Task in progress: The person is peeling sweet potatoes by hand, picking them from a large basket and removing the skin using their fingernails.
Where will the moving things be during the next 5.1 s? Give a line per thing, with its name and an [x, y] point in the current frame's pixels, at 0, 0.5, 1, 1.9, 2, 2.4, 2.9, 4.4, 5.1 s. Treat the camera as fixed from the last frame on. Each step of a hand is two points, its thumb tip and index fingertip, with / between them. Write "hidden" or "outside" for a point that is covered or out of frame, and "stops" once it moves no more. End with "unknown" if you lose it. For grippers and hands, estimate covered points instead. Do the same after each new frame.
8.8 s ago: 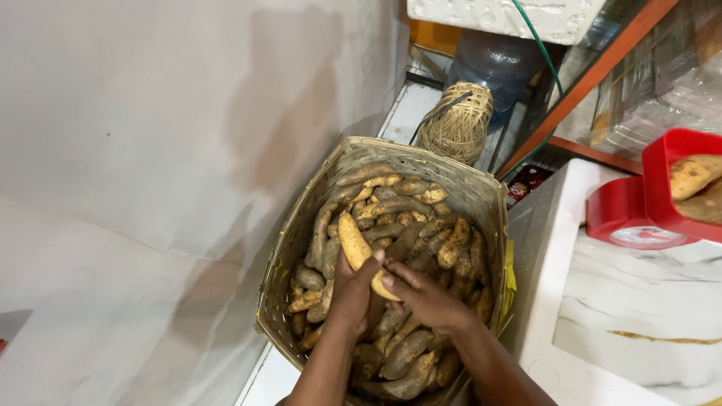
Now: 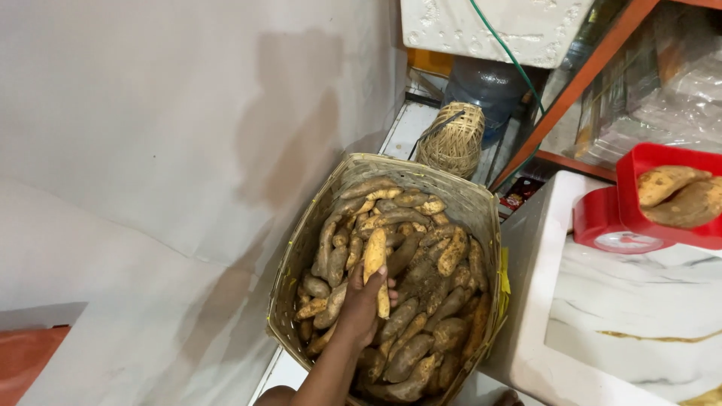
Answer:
long pale yellow sweet potato: [376, 271] [381, 255] [395, 264] [395, 267] [394, 265] [401, 267] [404, 263] [405, 271] [402, 274]
left hand: [383, 270]/[380, 257] [391, 262]/[378, 240] [407, 274]/[397, 248] [389, 265]/[391, 250] [389, 266]/[392, 250] [390, 269]/[396, 254] [403, 281]/[403, 271] [418, 285]/[408, 254] [411, 293]/[400, 263]

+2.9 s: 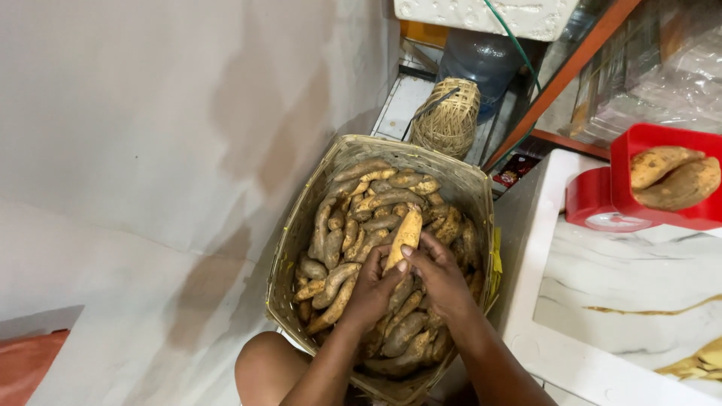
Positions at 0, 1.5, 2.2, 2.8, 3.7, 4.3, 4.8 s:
long pale yellow sweet potato: [403, 244] [403, 252] [400, 254] [402, 259] [404, 259] stops
left hand: [402, 262]/[402, 252] [416, 265]/[406, 235] [410, 273]/[398, 243] [410, 279]/[398, 250] [400, 283]/[389, 258] [402, 275]/[404, 263] [394, 264]/[408, 265]
right hand: [406, 250]/[413, 235] [419, 225]/[413, 216] [417, 228]/[411, 222] [418, 234]/[411, 226] [424, 229]/[414, 229] [426, 232]/[412, 233] [414, 246]/[412, 237]

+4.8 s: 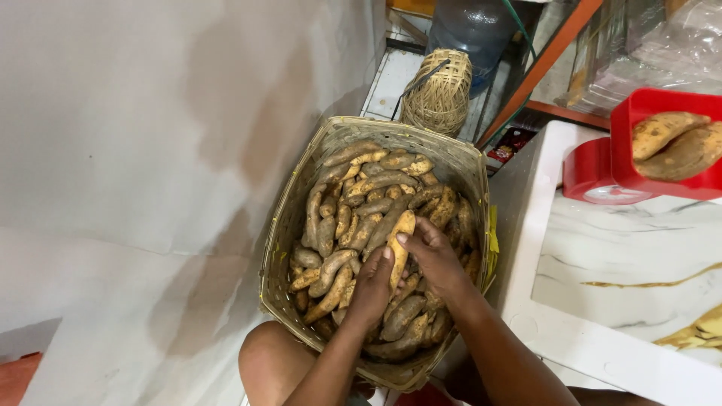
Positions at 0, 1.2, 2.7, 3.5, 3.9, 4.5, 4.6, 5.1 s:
left hand: [385, 250]/[401, 249] [420, 276]/[399, 249] [397, 254]/[401, 263] [391, 251]/[401, 242] [419, 273]/[405, 265] [420, 282]/[411, 266] [415, 284]/[414, 273] [424, 288]/[406, 255]
right hand: [405, 230]/[404, 221] [405, 229]/[404, 227] [409, 214]/[398, 236] [408, 214]/[404, 225] [410, 209]/[401, 231] [400, 214]/[397, 235] [391, 230]/[393, 236] [400, 215]/[398, 236]

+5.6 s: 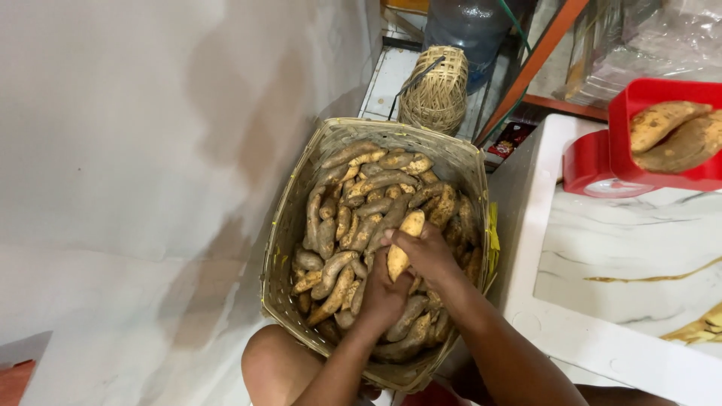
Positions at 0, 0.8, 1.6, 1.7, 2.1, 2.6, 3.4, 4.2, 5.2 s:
long pale yellow sweet potato: [403, 246] [401, 251] [392, 251] [394, 254] [394, 242] [395, 244] [405, 249] [384, 246] [387, 247]
left hand: [408, 272]/[400, 249] [411, 278]/[412, 253] [390, 261]/[397, 252] [385, 255]/[401, 255] [401, 261]/[387, 240] [398, 254]/[404, 255] [422, 281]/[408, 259] [393, 229]/[388, 234] [405, 236]/[399, 233]
right hand: [387, 228]/[393, 234] [405, 203]/[389, 237] [380, 240]/[397, 230] [383, 231]/[388, 239] [386, 214]/[380, 228] [384, 229]/[386, 235] [410, 209]/[394, 237] [393, 298]/[395, 279] [392, 298]/[392, 295]

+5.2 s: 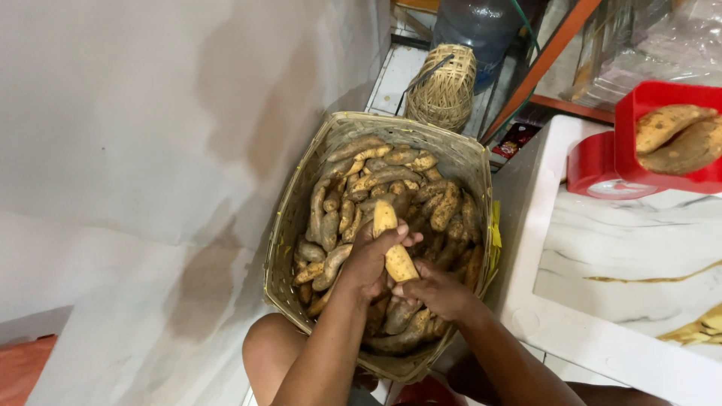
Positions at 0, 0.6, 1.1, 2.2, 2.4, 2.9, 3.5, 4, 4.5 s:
long pale yellow sweet potato: [393, 242] [397, 251] [396, 240] [394, 258] [402, 242] [401, 248] [392, 248] [397, 252] [404, 243]
left hand: [411, 232]/[405, 229] [418, 243]/[408, 233] [428, 241]/[401, 231] [378, 201]/[388, 221] [425, 241]/[404, 229] [423, 237]/[413, 239] [397, 212]/[373, 219] [381, 199]/[404, 215] [413, 226]/[407, 212]
right hand: [396, 294]/[396, 291] [402, 298]/[396, 283] [402, 280]/[411, 262] [400, 300]/[404, 285] [401, 290]/[405, 281] [404, 297]/[400, 275] [389, 295]/[409, 270] [400, 294]/[409, 269] [398, 295]/[394, 271]

